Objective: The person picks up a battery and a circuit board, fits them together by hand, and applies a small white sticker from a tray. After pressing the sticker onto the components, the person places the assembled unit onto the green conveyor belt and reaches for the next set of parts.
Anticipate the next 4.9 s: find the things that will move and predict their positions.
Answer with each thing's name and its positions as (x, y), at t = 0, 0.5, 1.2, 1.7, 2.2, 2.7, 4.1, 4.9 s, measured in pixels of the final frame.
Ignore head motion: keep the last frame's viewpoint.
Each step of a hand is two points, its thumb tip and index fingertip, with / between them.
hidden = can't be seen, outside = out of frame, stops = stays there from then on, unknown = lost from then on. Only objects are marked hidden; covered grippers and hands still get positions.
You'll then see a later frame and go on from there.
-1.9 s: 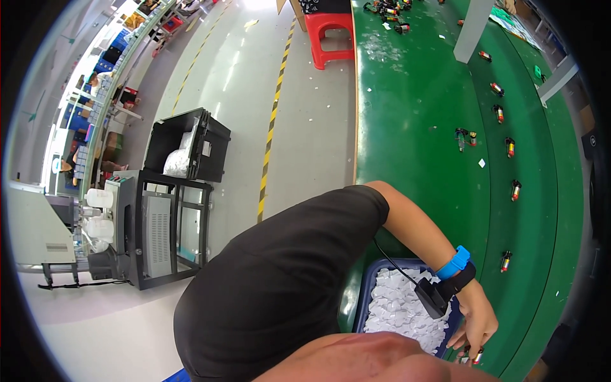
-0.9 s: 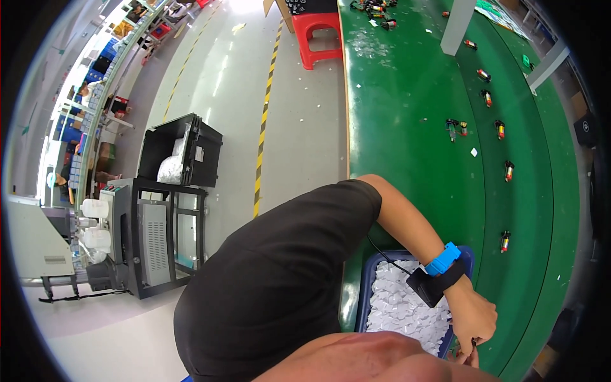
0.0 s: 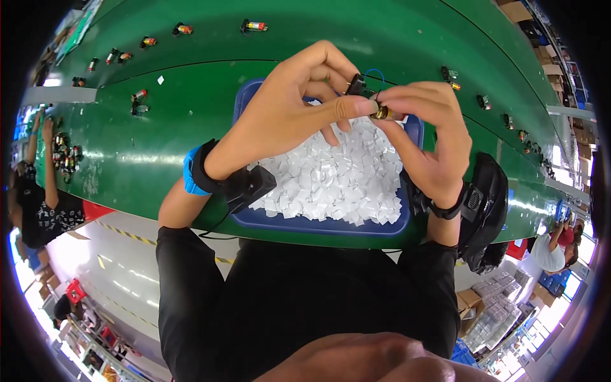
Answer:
battery and circuit board unit: (368, 97) (365, 109) (383, 102) (386, 101) (375, 93) (269, 26) stops
battery and circuit board unit: (451, 78) (451, 78) (451, 78) (451, 78) (451, 78) (442, 72) (378, 78) (374, 97)
left hand: (371, 109)/(356, 81) (374, 129)/(367, 103) (363, 112)/(363, 70) (365, 113)/(367, 78) (365, 82)/(354, 99) (329, 27)/(320, 5) (356, 110)/(369, 72) (356, 106)/(354, 88)
right hand: (382, 118)/(395, 96) (390, 118)/(396, 104) (381, 120)/(395, 91) (386, 113)/(393, 94) (385, 105)/(390, 64) (443, 74)/(451, 69) (389, 98)/(396, 88) (385, 110)/(384, 74)

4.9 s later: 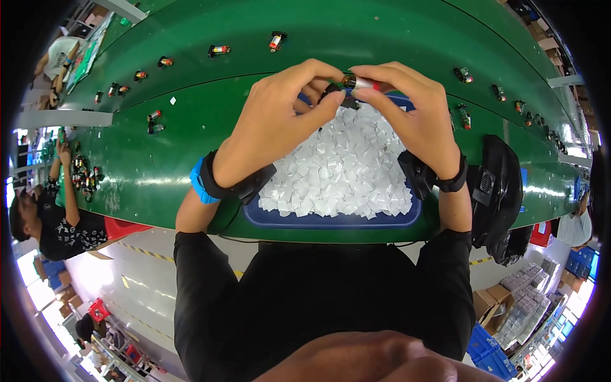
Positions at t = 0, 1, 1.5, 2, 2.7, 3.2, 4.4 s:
battery and circuit board unit: (353, 88) (349, 101) (342, 97) (354, 96) (334, 111) (338, 100) (350, 92)
left hand: (339, 98)/(336, 84) (342, 98)/(339, 101) (337, 98)/(329, 84) (343, 105)/(337, 91) (316, 77)/(337, 88) (332, 103)/(348, 92) (345, 104)/(350, 75)
right hand: (367, 98)/(358, 67) (359, 98)/(354, 74) (351, 106)/(356, 83) (365, 110)/(371, 86) (355, 129)/(363, 116) (356, 114)/(356, 101) (370, 99)/(379, 67)

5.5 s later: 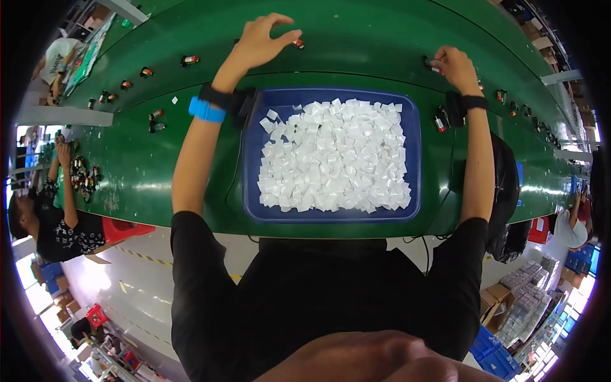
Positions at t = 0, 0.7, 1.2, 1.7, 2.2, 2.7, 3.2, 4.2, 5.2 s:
battery and circuit board unit: (431, 64) (346, 64) (347, 71) (345, 77) (340, 85) (345, 71) (350, 75) (360, 66) (307, 33)
battery and circuit board unit: (463, 72) (463, 72) (463, 72) (463, 72) (463, 72) (463, 72) (463, 72) (463, 72) (441, 53)
left hand: (297, 31)/(279, 14) (339, 85)/(340, 60) (338, 89)/(342, 69) (337, 91)/(337, 70) (341, 96)/(345, 78) (342, 85)/(344, 59) (343, 92)/(344, 62) (340, 66)/(346, 75) (308, 32)/(310, 39)
right hand: (433, 63)/(439, 58) (373, 83)/(368, 66) (365, 87)/(365, 74) (365, 82)/(365, 62) (366, 92)/(361, 84) (376, 78)/(383, 69) (361, 86)/(358, 75) (359, 87)/(361, 76) (446, 61)/(448, 56)

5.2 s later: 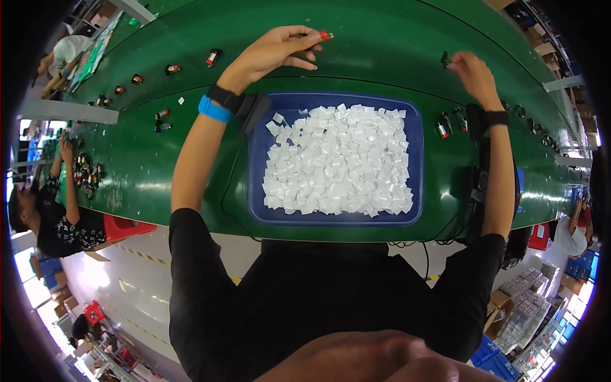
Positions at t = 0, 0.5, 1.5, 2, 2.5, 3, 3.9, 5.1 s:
battery and circuit board unit: (318, 37) (327, 62) (332, 66) (271, 50) stops
battery and circuit board unit: (447, 61) (332, 130) (332, 130) (330, 131) (335, 134) (367, 80) (361, 73) (360, 94)
left hand: (318, 37)/(320, 43) (322, 59)/(333, 59) (335, 69)/(335, 70) (290, 40)/(286, 35) (328, 73)/(324, 79) (352, 110)/(360, 89) (353, 92)/(346, 81) (341, 73)/(350, 80)
right hand: (452, 69)/(454, 64) (360, 117)/(356, 100) (360, 97)/(361, 78) (341, 130)/(346, 121) (350, 134)/(352, 123) (388, 115)/(383, 103) (376, 92)/(376, 81) (371, 112)/(372, 101)

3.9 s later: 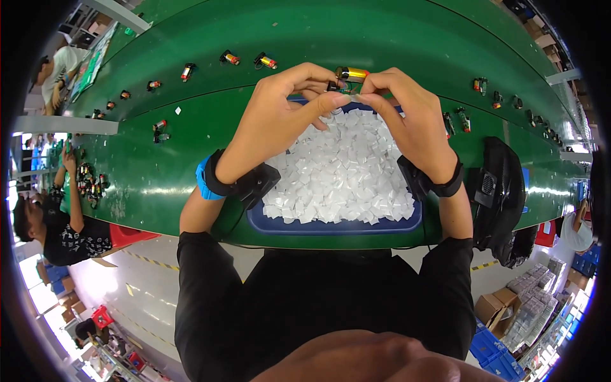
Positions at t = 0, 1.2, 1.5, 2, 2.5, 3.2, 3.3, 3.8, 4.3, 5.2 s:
battery and circuit board unit: (347, 81) (343, 108) (336, 104) (345, 82) (363, 90) (345, 80) (320, 58) (253, 54) stops
battery and circuit board unit: (479, 85) (479, 85) (479, 85) (479, 85) (479, 85) (479, 85) (479, 85) (466, 80) (372, 53) (360, 88)
left hand: (344, 99)/(337, 87) (330, 80)/(342, 85) (343, 110)/(351, 91) (345, 92)/(348, 66) (346, 101)/(350, 71) (342, 80)/(341, 81) (323, 56)/(319, 58) (289, 45)/(279, 35) (322, 75)/(326, 85) (344, 107)/(342, 85)
right hand: (370, 96)/(370, 85) (365, 119)/(364, 108) (367, 114)/(360, 101) (389, 93)/(394, 78) (368, 98)/(360, 88) (364, 103)/(364, 76) (359, 102)/(359, 78) (468, 75)/(477, 72) (389, 60)/(387, 55) (358, 100)/(366, 91)

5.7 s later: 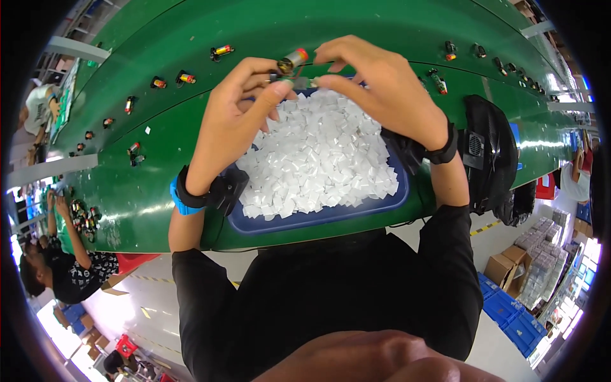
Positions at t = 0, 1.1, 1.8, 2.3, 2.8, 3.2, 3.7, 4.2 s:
battery and circuit board unit: (289, 72) (292, 95) (290, 94) (282, 83) (278, 87) (247, 67) (251, 64) (261, 45)
left hand: (284, 86)/(283, 73) (282, 84)/(293, 77) (305, 112)/(301, 92) (293, 100)/(288, 67) (290, 102)/(283, 69) (264, 70)/(272, 69) (272, 65)/(275, 65) (276, 49)/(264, 50)
right hand: (327, 82)/(323, 63) (316, 108)/(305, 86) (318, 98)/(313, 88) (314, 91)/(314, 74) (310, 90)/(303, 79) (389, 163)/(377, 159) (506, 334)/(511, 321) (434, 12)/(434, 10)

